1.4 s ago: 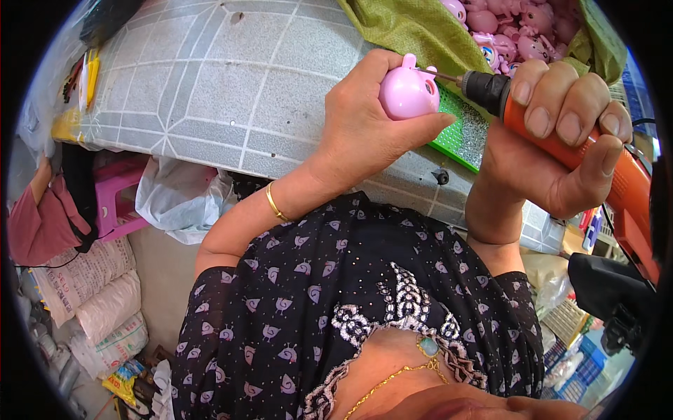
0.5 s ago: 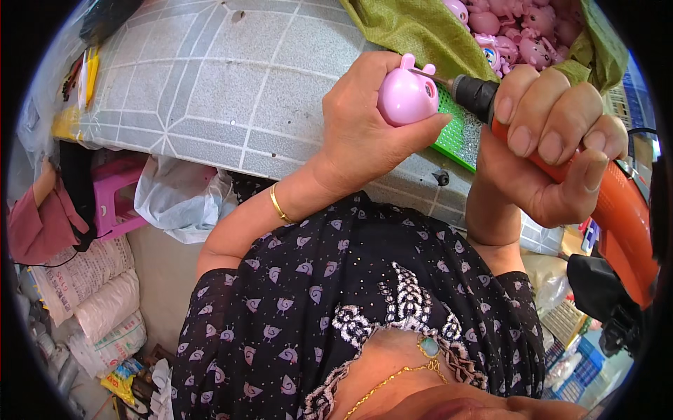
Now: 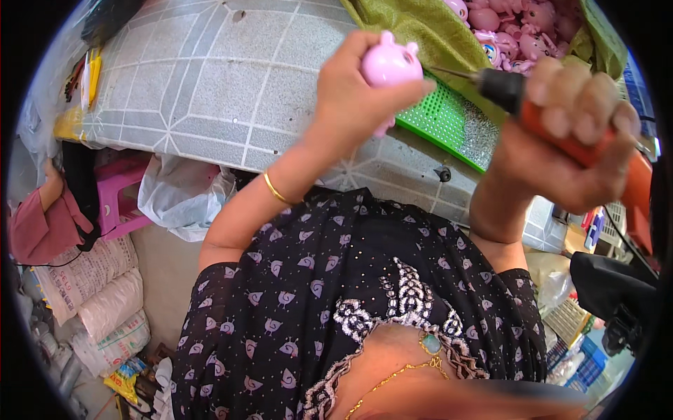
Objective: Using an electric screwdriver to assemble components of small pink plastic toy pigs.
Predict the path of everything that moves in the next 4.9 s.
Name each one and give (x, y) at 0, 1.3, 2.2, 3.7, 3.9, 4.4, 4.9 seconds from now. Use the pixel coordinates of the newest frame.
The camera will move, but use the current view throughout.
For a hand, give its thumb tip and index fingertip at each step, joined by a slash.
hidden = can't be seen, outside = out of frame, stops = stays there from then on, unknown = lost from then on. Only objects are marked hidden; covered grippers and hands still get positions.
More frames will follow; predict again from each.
orange electric screwdriver: (576, 139) (538, 94) (532, 126) (528, 123) (529, 122) (522, 119) (530, 123)
pink plastic toy pig: (391, 67) (323, 37) hidden hidden hidden hidden hidden
left hand: (422, 82)/(394, 53) outside outside outside stops
right hand: (628, 153)/(619, 137) (557, 58)/(553, 56) (548, 110)/(538, 97) (531, 97)/(530, 96) (529, 99)/(530, 94) (518, 93)/(520, 89) (530, 100)/(529, 96)

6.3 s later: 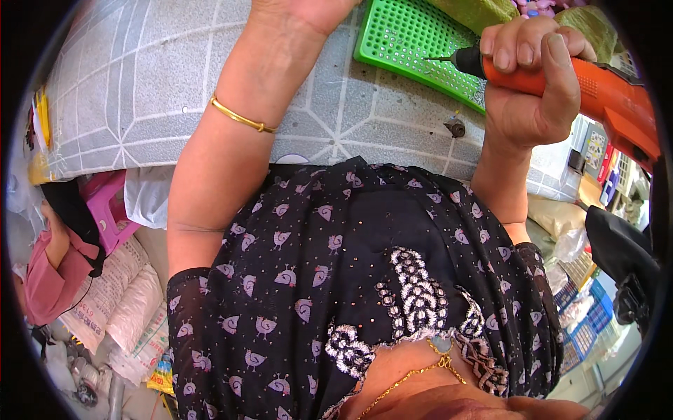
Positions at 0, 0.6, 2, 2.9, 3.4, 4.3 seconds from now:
orange electric screwdriver: (563, 82) (608, 97) hidden (605, 49) (604, 66) hidden

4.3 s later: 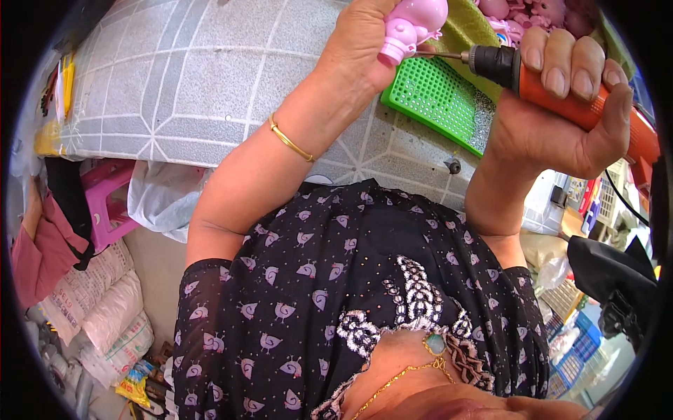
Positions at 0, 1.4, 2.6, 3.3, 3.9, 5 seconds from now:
orange electric screwdriver: (573, 103) (552, 144) hidden (537, 141) (558, 169) (592, 109)
pink plastic toy pig: (412, 23) (344, 52) (337, 54) (339, 54) (357, 77) outside
left hand: outside (378, 125)/(386, 93) (394, 112)/(390, 104) (350, 60)/(323, 22) (328, 31)/(367, 32) outside
right hand: (625, 112)/(613, 92) (609, 143)/(588, 124) unknown

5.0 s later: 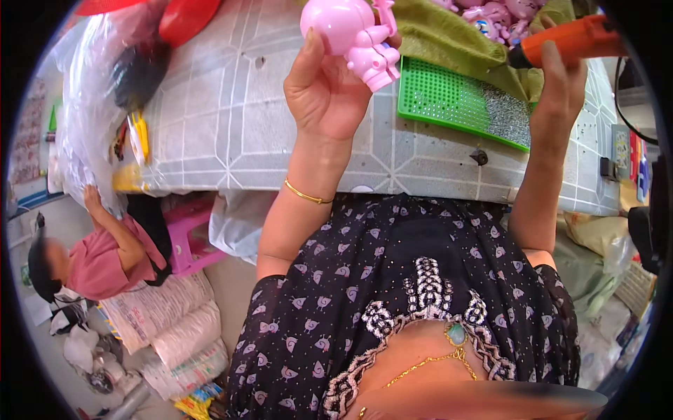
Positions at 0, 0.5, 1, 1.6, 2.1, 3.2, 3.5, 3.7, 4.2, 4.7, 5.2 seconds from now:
orange electric screwdriver: (568, 42) (614, 80) (614, 80) (614, 80) (614, 80) (596, 76) (566, 72) (560, 75) (540, 57) (518, 69) (515, 75)
pink plastic toy pig: (352, 36) (418, 26) (426, 32) (447, 29) (419, 26) (368, 60) (373, 63) (372, 60) (351, 76) (360, 81) (356, 86)
left hand: (306, 39)/outside (378, 39)/outside (416, 69)/(432, 24) (465, 102)/(439, 59) (446, 83)/(427, 57) (365, 98)/(379, 93) (370, 103)/(389, 95) (370, 95)/(392, 94) (346, 97)/(373, 89) (347, 95)/(368, 87) (342, 97)/(362, 86)
right hand: (544, 42)/(551, 22) (431, 92)/(471, 45) (449, 89)/(468, 67) (490, 64)/(454, 53) (451, 66)/(430, 53) (614, 68)/(607, 53) (587, 51)/(569, 31) (590, 51)/(580, 41) (551, 26)/(539, 35) (493, 37)/(501, 41) (495, 44)/(501, 44)

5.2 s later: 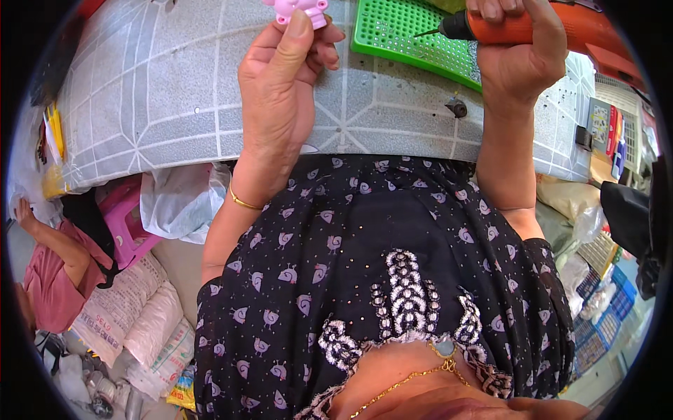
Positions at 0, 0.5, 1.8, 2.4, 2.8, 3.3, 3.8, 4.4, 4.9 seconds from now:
orange electric screwdriver: (542, 27) (538, 26) (540, 31) (533, 28) (553, 35) (565, 39) (549, 40) (546, 41) (578, 53)
pink plastic toy pig: (300, 9) (304, 9) (305, 9) (307, 10) (318, 8) (316, 4) (325, 10) (327, 12) (332, 5)
left hand: (279, 24)/(308, 11) (286, 24)/(313, 17) (322, 24)/(331, 21) (313, 24)/(329, 17) (344, 31)/(345, 26) (343, 32)/(342, 26) (347, 32)/(347, 26) (348, 34)/(349, 26) (362, 37)/(357, 29)
right hand: outside outside outside outside (572, 8)/(560, 8) unknown

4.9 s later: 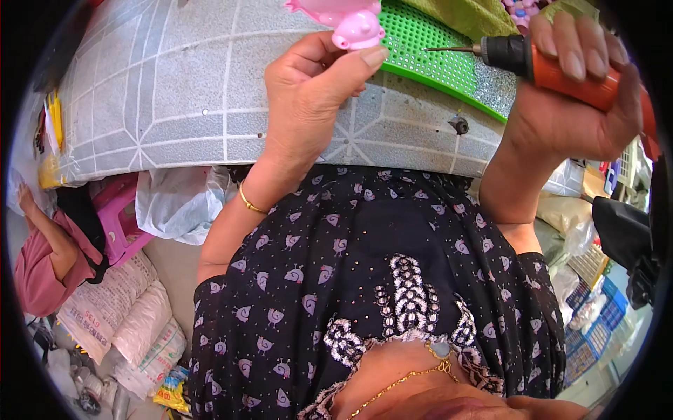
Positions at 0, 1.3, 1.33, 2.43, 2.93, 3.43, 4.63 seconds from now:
orange electric screwdriver: (578, 80) (558, 41) (556, 40) (548, 35) (571, 45) (563, 57) (541, 61)
pink plastic toy pig: (349, 20) (340, 13) (338, 13) (323, 8) (311, 4) (323, 13) (329, 21)
left hand: (376, 54)/(370, 45) (365, 52)/(366, 49) (363, 51)/(364, 49) (348, 49)/(353, 48) (333, 46)/(345, 50) (342, 47)/(349, 48) (343, 47)/(353, 44)

